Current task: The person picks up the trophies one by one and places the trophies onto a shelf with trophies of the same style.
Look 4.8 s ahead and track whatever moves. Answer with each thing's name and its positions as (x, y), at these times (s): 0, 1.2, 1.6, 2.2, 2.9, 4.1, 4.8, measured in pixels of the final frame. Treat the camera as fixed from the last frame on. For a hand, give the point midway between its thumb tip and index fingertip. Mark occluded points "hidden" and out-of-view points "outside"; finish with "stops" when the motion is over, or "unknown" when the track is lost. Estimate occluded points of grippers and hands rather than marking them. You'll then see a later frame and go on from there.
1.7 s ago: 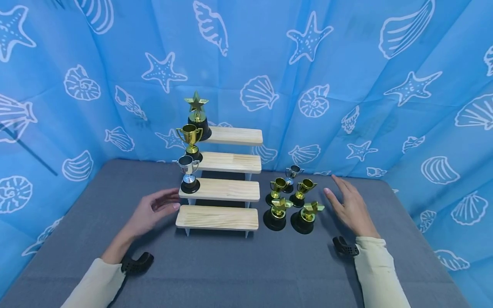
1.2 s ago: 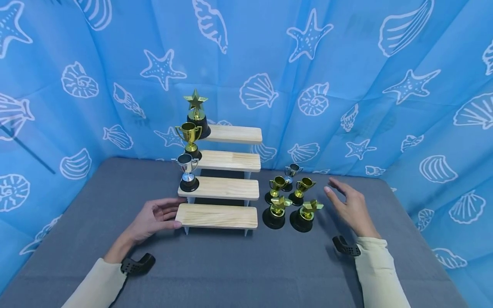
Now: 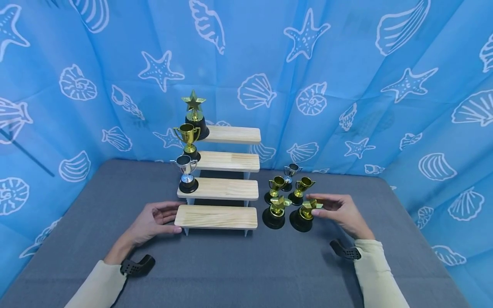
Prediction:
gold star trophy with black base: (306, 215) (306, 215) (306, 215) (306, 215) (305, 214) (323, 192) (316, 165)
right hand: (316, 203) (309, 214) (309, 214) (309, 215) (309, 214) (325, 193) (318, 165)

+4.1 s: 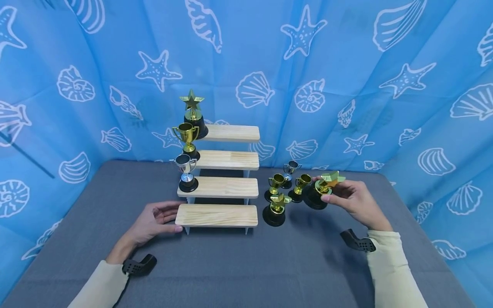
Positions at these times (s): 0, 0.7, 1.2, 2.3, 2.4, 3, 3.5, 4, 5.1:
gold star trophy with black base: (323, 189) (315, 162) (296, 144) (261, 125) (259, 125) (250, 122) (244, 120) (236, 118) (225, 116)
right hand: (325, 190) (317, 162) (297, 144) (262, 128) (260, 128) (252, 126) (245, 124) (237, 123) (228, 116)

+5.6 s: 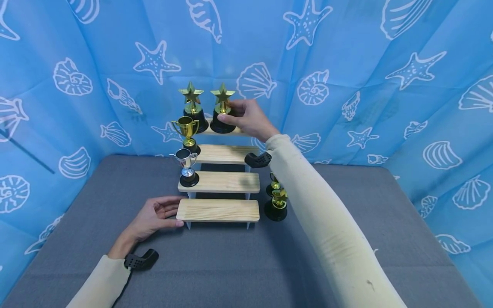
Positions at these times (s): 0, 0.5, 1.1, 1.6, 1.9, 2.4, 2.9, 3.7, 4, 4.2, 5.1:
right hand: (225, 110) (223, 111) (222, 113) (226, 110) (229, 109) (235, 110) (244, 117) (267, 144) (276, 153) (281, 161) (287, 188)

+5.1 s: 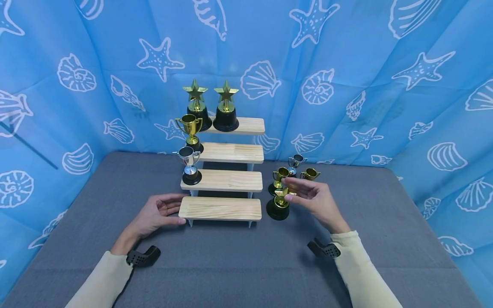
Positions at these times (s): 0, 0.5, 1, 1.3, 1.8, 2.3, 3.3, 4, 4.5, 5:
gold star trophy with black base: (280, 204) (280, 204) (281, 203) (281, 203) (281, 203) (281, 202) (281, 203) (284, 197) (287, 194) (287, 182)
right hand: (290, 187) (288, 194) (285, 201) (284, 203) (285, 205) (285, 204) (285, 204) (289, 198) (291, 193) (290, 179)

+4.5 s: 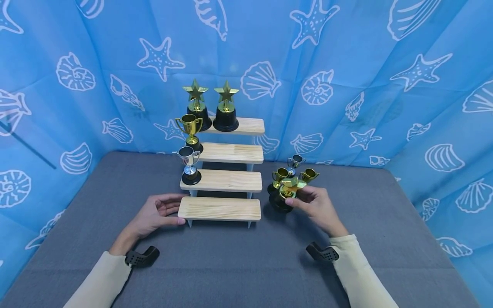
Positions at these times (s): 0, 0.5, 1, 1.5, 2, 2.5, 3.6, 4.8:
gold star trophy with black base: (287, 194) (287, 182) (283, 163) (272, 145) (261, 131) (254, 126) (254, 113) (254, 109)
right hand: (290, 193) (289, 180) (285, 160) (275, 144) (263, 130) (256, 126) (257, 112) (259, 109)

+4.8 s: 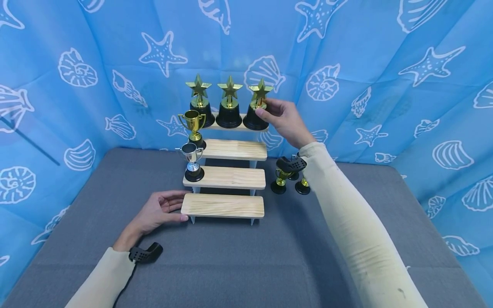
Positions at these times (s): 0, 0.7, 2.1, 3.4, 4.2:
right hand: (262, 106) (269, 105) (295, 159) (325, 160) (321, 168)

